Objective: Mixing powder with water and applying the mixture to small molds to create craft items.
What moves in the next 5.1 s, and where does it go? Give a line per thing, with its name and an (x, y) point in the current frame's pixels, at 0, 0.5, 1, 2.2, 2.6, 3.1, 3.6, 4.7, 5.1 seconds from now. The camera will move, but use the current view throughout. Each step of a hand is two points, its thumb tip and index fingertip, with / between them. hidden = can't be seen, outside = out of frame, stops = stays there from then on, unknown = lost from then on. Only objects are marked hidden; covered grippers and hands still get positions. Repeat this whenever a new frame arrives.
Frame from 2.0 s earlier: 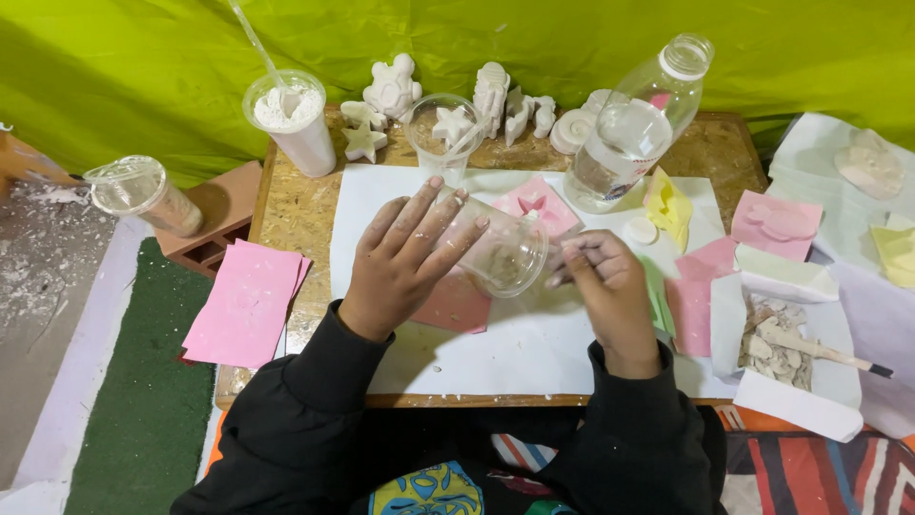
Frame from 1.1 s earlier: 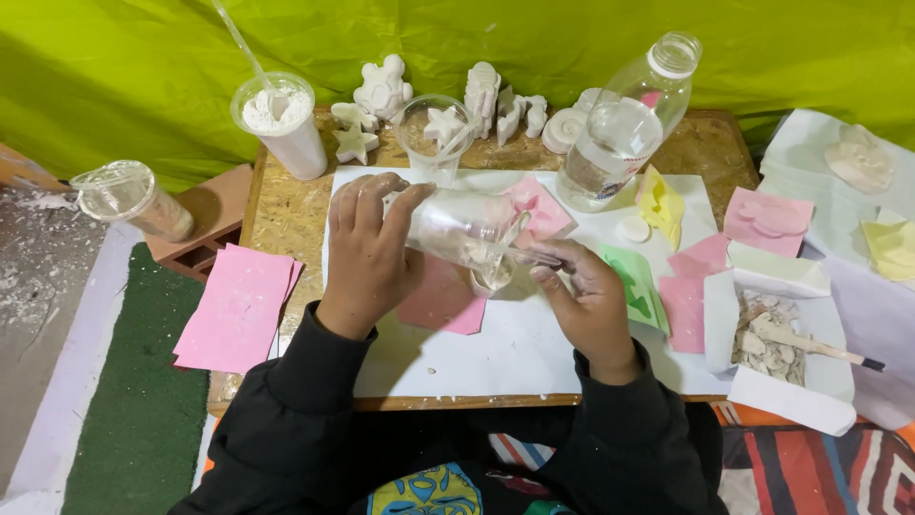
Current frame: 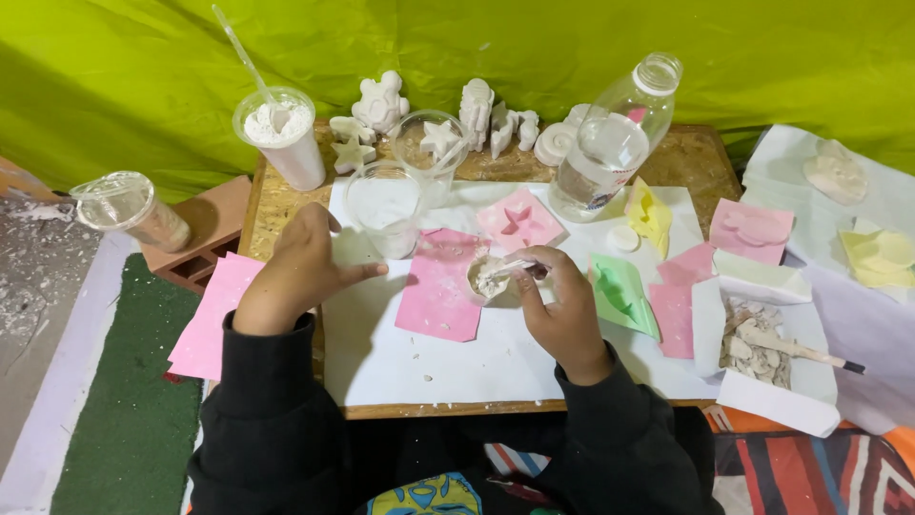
small mixing cup: (489, 278) (489, 278) (485, 281) (480, 294) stops
white stirring stick: (515, 266) (504, 277) (501, 275) (488, 296) (498, 294) stops
left hand: (380, 273)/(333, 234) (477, 329)/(475, 242) (493, 321)/(496, 267) (499, 331)/(495, 291) (493, 335)/(490, 298) stops
right hand: (515, 272)/(519, 254) (509, 279)/(508, 272) (503, 279)/(505, 246) (499, 288)/(495, 276) (511, 289)/(505, 282) (510, 281)/(506, 270) (488, 297)/(489, 283) (503, 290)/(499, 281) (500, 286)/(497, 279)

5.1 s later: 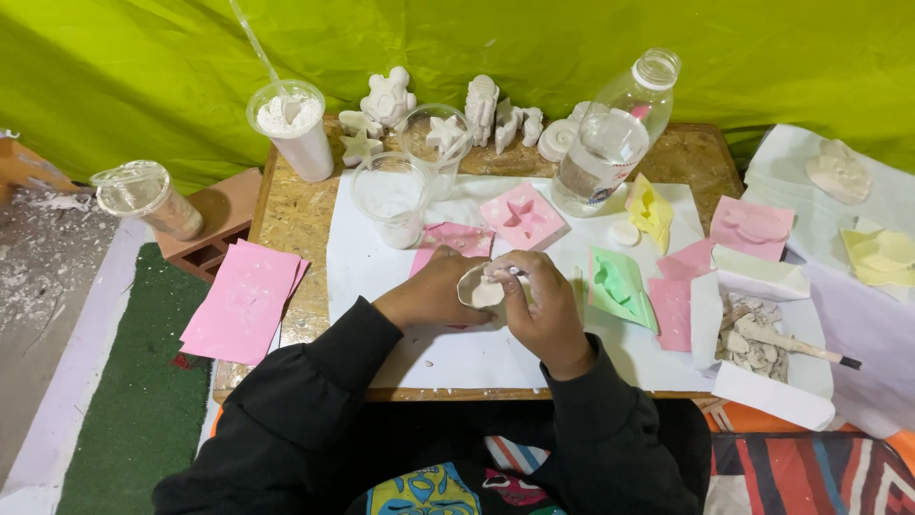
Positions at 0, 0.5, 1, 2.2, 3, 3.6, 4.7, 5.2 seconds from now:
white stirring stick: (503, 275) (501, 279) (499, 284) (510, 264) (516, 256) (523, 252) (516, 254) (513, 251)
plastic cup of white powder: (293, 129) (293, 129) (293, 129) (293, 129) (293, 129) (288, 120) (279, 235) (435, 303)
clear plastic spoon: (263, 57) (263, 57) (263, 57) (263, 57) (263, 57) (262, 60) (273, 152) (482, 289)
left hand: (490, 322)/(491, 287) (496, 331)/(497, 288) (501, 329)/(498, 284) (476, 318)/(495, 243) (292, 168)/(273, 173) (336, 133)/(264, 103) (290, 284)/(292, 203) (411, 353)/(471, 287)
right hand: (501, 272)/(498, 265) (497, 274)/(496, 272) (486, 283)/(488, 279) (499, 265)/(501, 254) (517, 259)/(533, 227) (509, 263)/(530, 229) (538, 254)/(559, 233) (541, 314)/(542, 273)

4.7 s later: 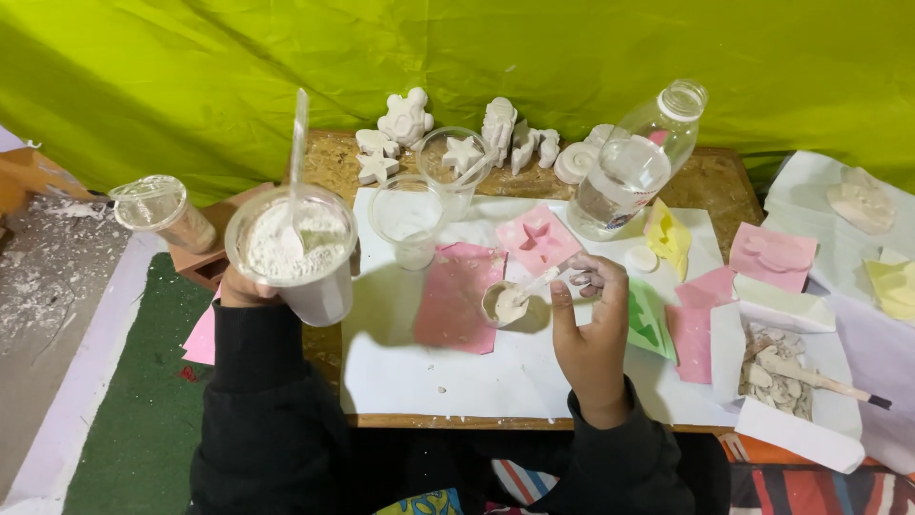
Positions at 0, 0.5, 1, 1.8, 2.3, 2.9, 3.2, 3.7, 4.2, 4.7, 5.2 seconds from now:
plastic cup of white powder: (297, 253) (457, 330) (473, 332) (465, 318) (454, 315) (441, 324) (443, 323) (442, 318) (403, 301) (375, 278) (368, 270)
clear plastic spoon: (296, 172) (508, 318) (519, 319) (528, 315) (543, 302) (546, 301) (525, 308) (572, 309) (452, 296) (412, 264) (395, 246)
left hand: (306, 302)/(311, 221) (432, 381)/(493, 313) (453, 379)/(508, 313) (442, 367)/(497, 298) (432, 366)/(482, 299) (417, 373)/(475, 303) (419, 371)/(476, 302) (422, 366)/(475, 291) (392, 345)/(439, 269) (371, 327)/(406, 245) (360, 320)/(361, 255)
right hand: (561, 280)/(583, 260) (565, 344)/(565, 300) (559, 348)/(553, 286) (544, 308)/(524, 317) (601, 292)/(577, 295) (572, 293)/(559, 295) (534, 305)/(522, 302) (617, 322)/(594, 309) (533, 301)/(559, 253) (528, 276)/(529, 260) (548, 289)/(548, 265)

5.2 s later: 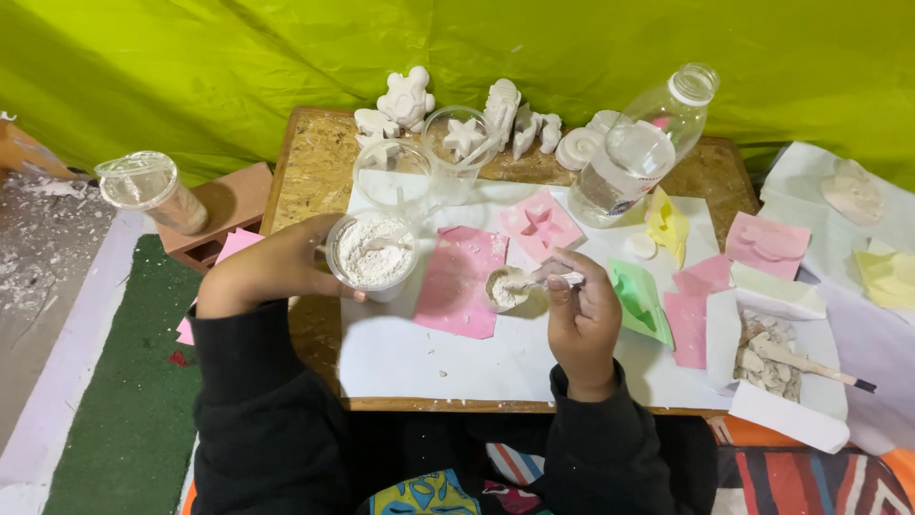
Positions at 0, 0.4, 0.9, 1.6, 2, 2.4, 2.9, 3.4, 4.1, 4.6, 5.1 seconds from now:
small mixing cup: (509, 289) (509, 289) (509, 282) (506, 284) (504, 264) stops
white stirring stick: (550, 279) (548, 277) (545, 276) (522, 279) (525, 250) (531, 247) (525, 244) (527, 243) (529, 241) (524, 241) (529, 252)
left hand: (364, 306)/(364, 240) (411, 356)/(397, 342) (506, 324)/(510, 259) (513, 321)/(508, 278) (532, 294)/(515, 256) (523, 286)/(509, 255) (520, 283)/(504, 256) (526, 290)/(512, 256) (523, 295)/(511, 258) (532, 296)/(518, 256) (520, 289)/(512, 258)
right hand: (556, 276)/(557, 252) (546, 272)/(538, 256) (539, 272)/(534, 259) (520, 278)/(516, 268) (518, 244)/(504, 240) (523, 239)/(518, 234) (527, 236)/(519, 234) (515, 243)/(505, 245) (528, 236)/(520, 243) (525, 235)/(518, 235) (522, 248)/(522, 248)

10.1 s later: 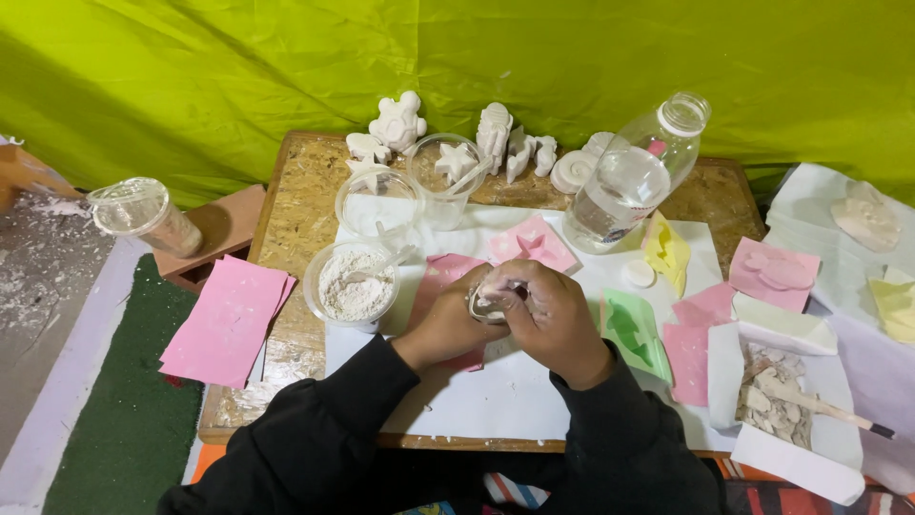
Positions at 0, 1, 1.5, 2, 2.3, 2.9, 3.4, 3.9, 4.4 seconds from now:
small mixing cup: (488, 300) (487, 286) (479, 267) (477, 263) (488, 276) (499, 292) (504, 301) (511, 305) (514, 304)
white stirring stick: (508, 290) (521, 271) (509, 228) (505, 224) (520, 253) (544, 279) (555, 296) (564, 306) (558, 309)
pink star mold: (532, 243) (532, 243) (534, 246) (506, 332) (507, 342) stops
left hand: (519, 324)/(508, 284) (506, 324)/(508, 271) (479, 312)/(497, 252) (449, 261)/(484, 249) (464, 266)/(489, 255) (470, 282)/(489, 265) (480, 288)/(503, 274) (486, 287)/(510, 277) (491, 294)/(510, 275)
right hand: (495, 284)/(496, 284) (514, 264)/(516, 262) (548, 284)/(547, 259) (521, 380)/(521, 345) (547, 313)/(545, 309) (546, 279)/(537, 267) (549, 303)/(543, 296) (562, 308)/(556, 303) (577, 319)/(575, 317)

